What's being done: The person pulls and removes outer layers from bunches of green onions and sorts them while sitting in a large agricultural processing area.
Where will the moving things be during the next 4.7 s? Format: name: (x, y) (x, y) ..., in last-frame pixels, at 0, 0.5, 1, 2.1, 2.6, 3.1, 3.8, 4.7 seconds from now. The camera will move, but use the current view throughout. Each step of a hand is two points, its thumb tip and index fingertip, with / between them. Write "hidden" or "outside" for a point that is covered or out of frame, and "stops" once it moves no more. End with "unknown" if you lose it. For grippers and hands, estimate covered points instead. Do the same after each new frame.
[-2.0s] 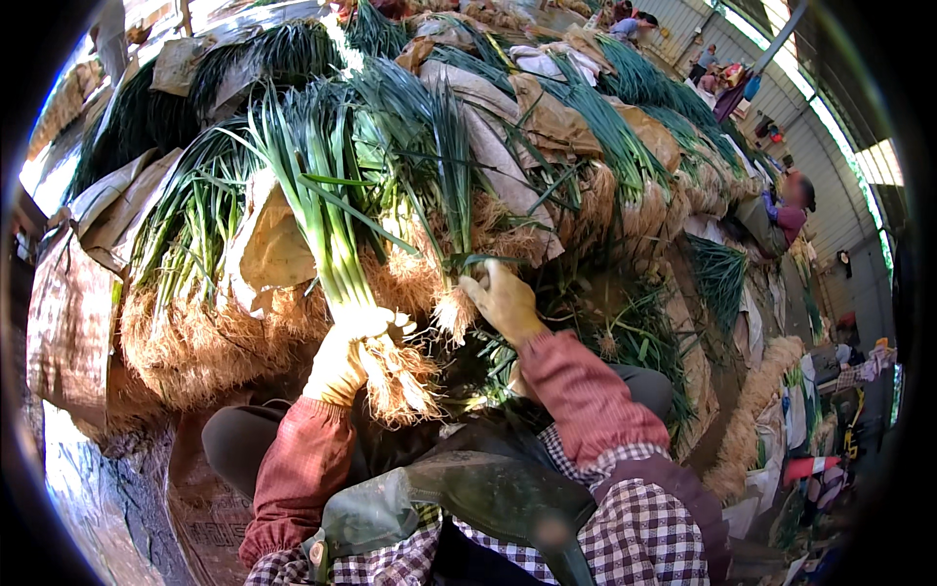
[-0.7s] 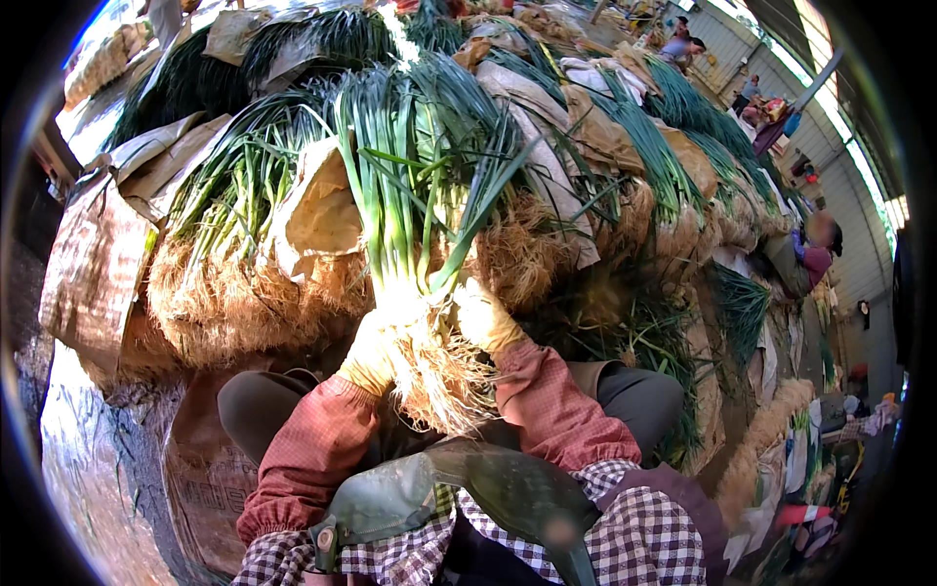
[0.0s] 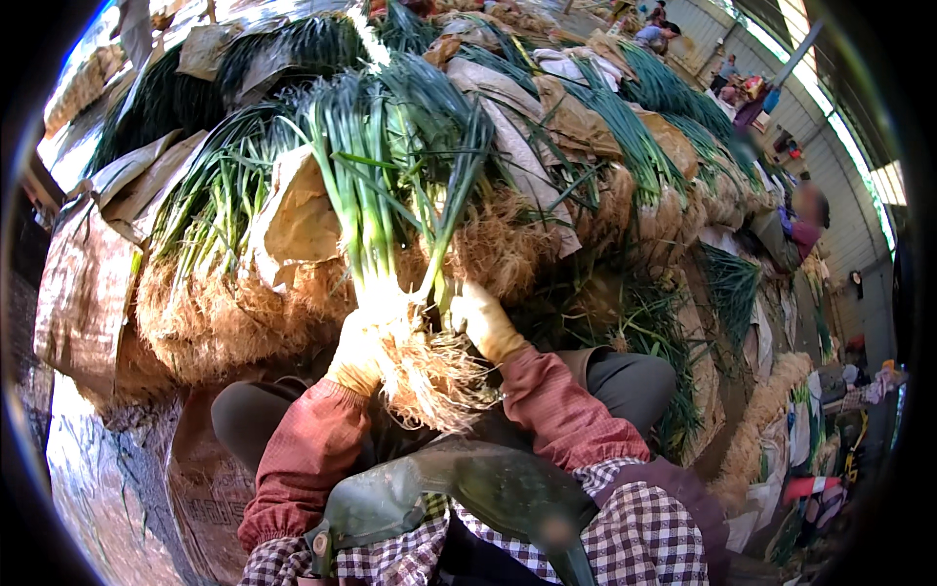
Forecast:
large bunch of green onions: (381, 261) (375, 258) (381, 247) (387, 265) (394, 263) (333, 249) (358, 258) (375, 272)
left hand: (384, 308)/(395, 302) (395, 319)/(400, 302) (399, 325)/(406, 322) (419, 329)/(423, 323) (424, 334)/(433, 328) (372, 296)/(390, 287) (398, 308)/(405, 302) (416, 328)/(419, 324)
right hand: (453, 295)/(438, 291) (412, 329)/(407, 316) (412, 310)/(406, 307) (427, 303)/(427, 300) (414, 298)/(410, 294) (450, 282)/(458, 247) (446, 322)/(438, 318) (432, 351)/(435, 350)

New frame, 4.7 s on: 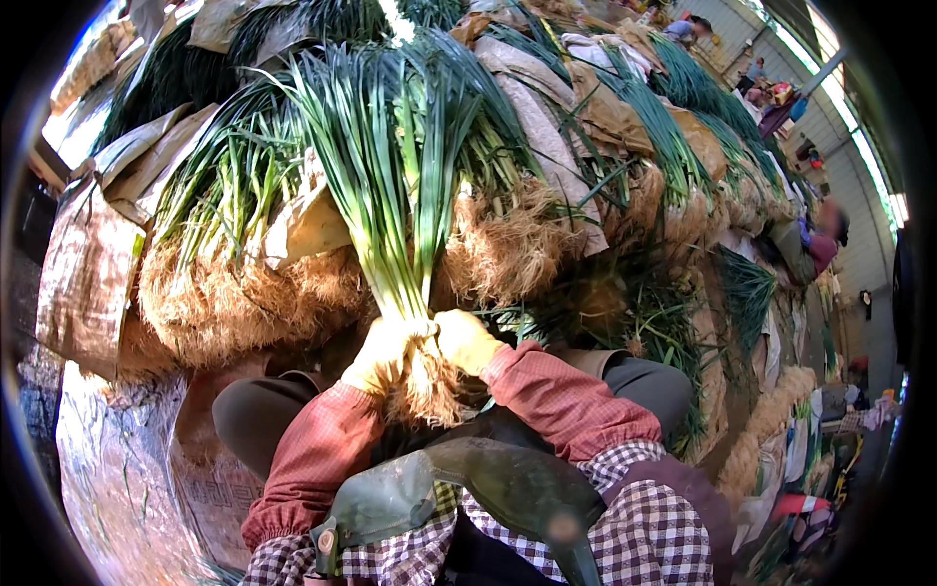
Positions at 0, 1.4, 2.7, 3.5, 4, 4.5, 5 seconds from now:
large bunch of green onions: (395, 256) (404, 244) (409, 257) (415, 254) (402, 259) (417, 251) (404, 240)
left hand: (437, 323)/(440, 317) (427, 310)/(437, 298) (427, 326)/(435, 319) (433, 324)/(437, 311) (412, 319)/(422, 315) (435, 323)/(449, 308) (431, 324)/(447, 321)
right hand: (448, 342)/(451, 341) (451, 304)/(446, 296) (465, 272)/(457, 276) (454, 299)/(453, 272) (441, 331)/(434, 328) (470, 291)/(462, 289) (467, 306)/(465, 305)

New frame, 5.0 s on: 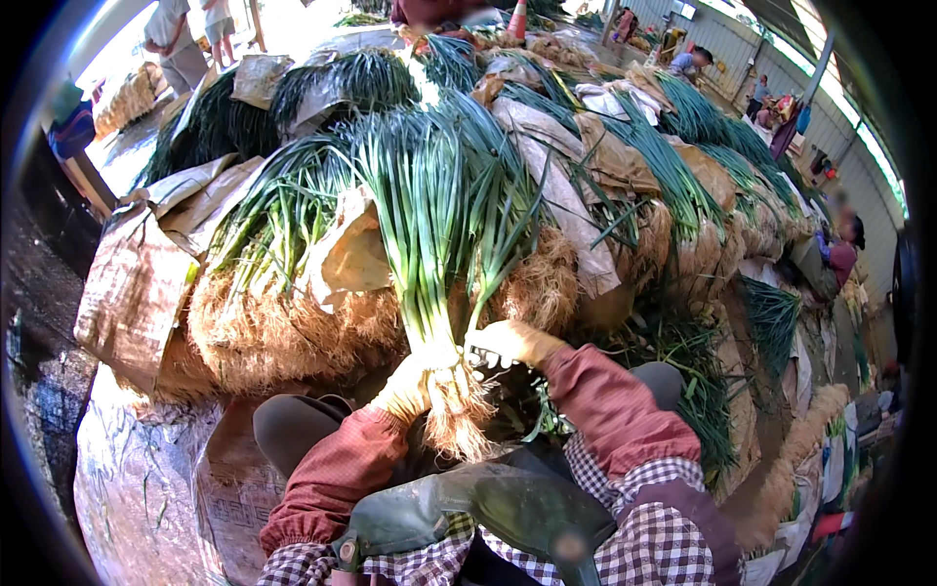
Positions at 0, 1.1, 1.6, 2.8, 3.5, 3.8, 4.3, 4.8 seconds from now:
large bunch of green onions: (426, 286) (604, 241) (610, 230) (502, 250) (429, 276) (368, 259) (506, 259) (490, 228)
left hand: (450, 356)/(464, 354) (463, 340)/(472, 369) (351, 285)/(365, 267) (428, 320)/(422, 307) (341, 254)/(347, 239) (283, 290)/(282, 264) (366, 305)/(358, 277) (393, 249)/(386, 240)
right hand: (484, 342)/(482, 343) (603, 205)/(588, 199) (609, 203)/(603, 197) (722, 267)/(714, 265) (515, 300)/(510, 244) (588, 256)/(596, 226) (330, 341)/(310, 320) (445, 369)/(432, 324)

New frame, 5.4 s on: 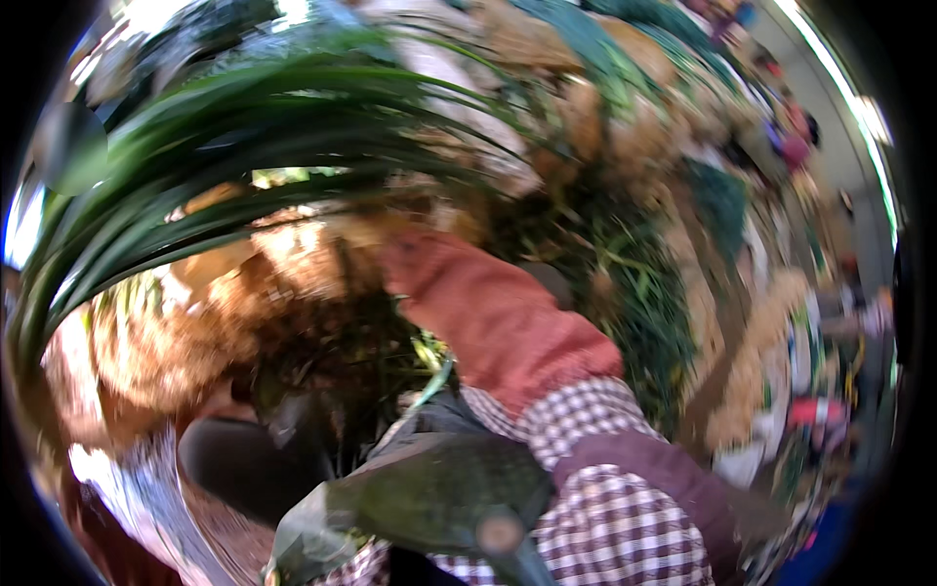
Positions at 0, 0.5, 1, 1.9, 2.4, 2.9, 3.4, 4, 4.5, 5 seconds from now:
large bunch of green onions: (132, 198) (143, 514) (251, 514) (198, 510) stops
small bunch of green onions: hidden hidden hidden hidden hidden hidden hidden (326, 194) (333, 195) (346, 186)
left hand: (144, 313)/(139, 305) (200, 492)/(196, 491) (291, 506)/(294, 509) (140, 405)/(153, 393) (350, 245)/(359, 252) (330, 240)/(337, 238) (330, 251)/(333, 243) (327, 291)/(341, 299) (350, 269)/(360, 285) (346, 262)/(356, 270)
right hand: (295, 199)/(318, 160) (334, 219)/(356, 181) (388, 202)/(389, 186) (413, 219)/(406, 209) (371, 176)/(380, 133) (367, 219)/(362, 214) (340, 177)/(349, 176) (325, 239)/(328, 238) (349, 248)/(356, 248) (560, 147)/(564, 177)

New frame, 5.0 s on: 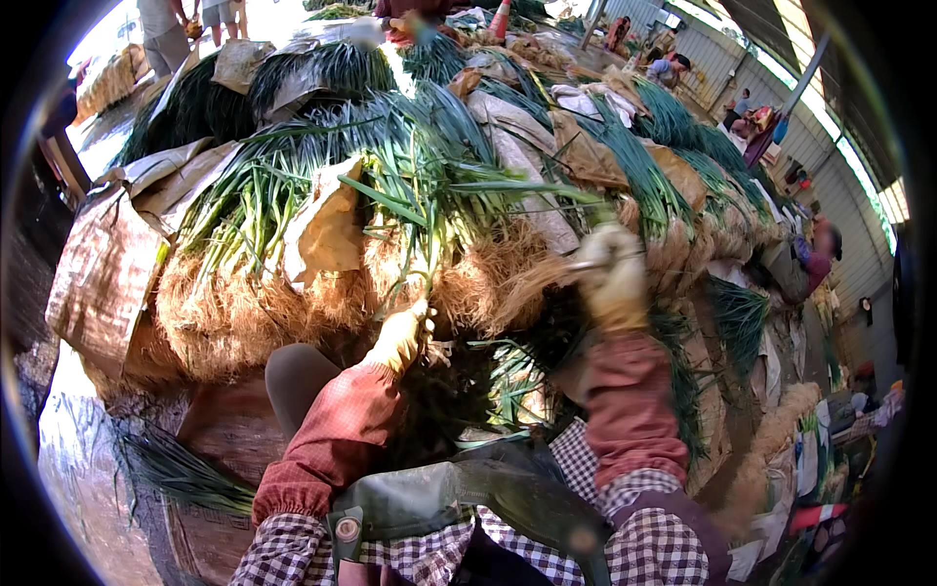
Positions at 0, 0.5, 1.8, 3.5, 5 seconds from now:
small bunch of green onions: (432, 242) (455, 242) (551, 259) (411, 241) (406, 247)
left hand: (417, 303)/(423, 312) (444, 314)/(461, 322) (527, 408)/(530, 419) (444, 324)/(420, 291) (423, 336)/(425, 344)
right hand: (602, 230)/(603, 250) (484, 271)/(460, 251) (564, 62)/(529, 52) (448, 332)/(432, 323) (424, 222)/(422, 219)

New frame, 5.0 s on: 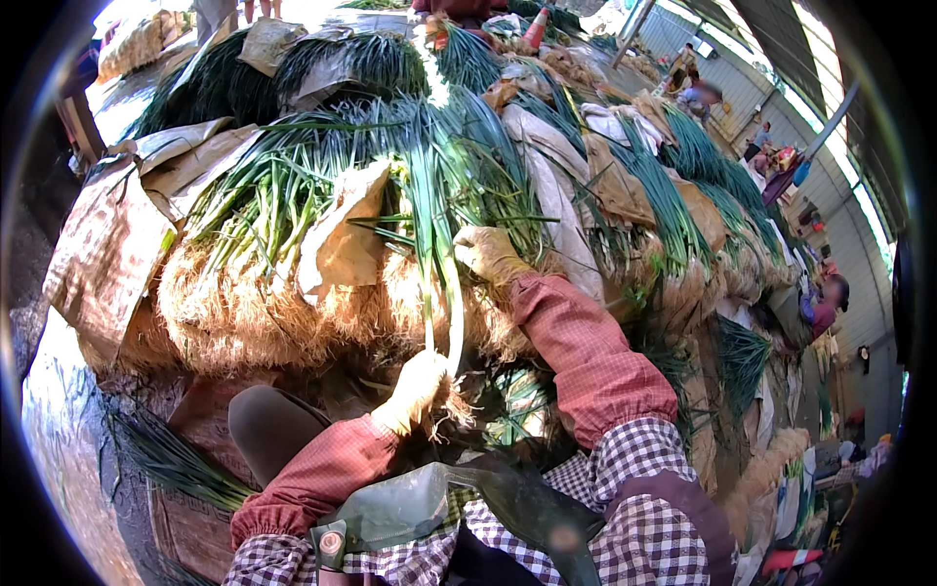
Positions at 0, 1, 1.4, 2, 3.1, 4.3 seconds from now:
small bunch of green onions: (438, 271) (425, 291) (432, 292) (427, 289) (393, 278) (417, 278)
left hand: (444, 362)/(445, 371) (450, 360)/(452, 351) (437, 353)/(444, 349) (434, 338)/(448, 340) (429, 316)/(423, 330) (453, 325)/(453, 328)
right hand: (459, 247)/(457, 242) (440, 339)/(440, 341) (459, 365)/(456, 359) (444, 380)/(447, 373) (580, 290)/(597, 271) (559, 252)/(562, 263)

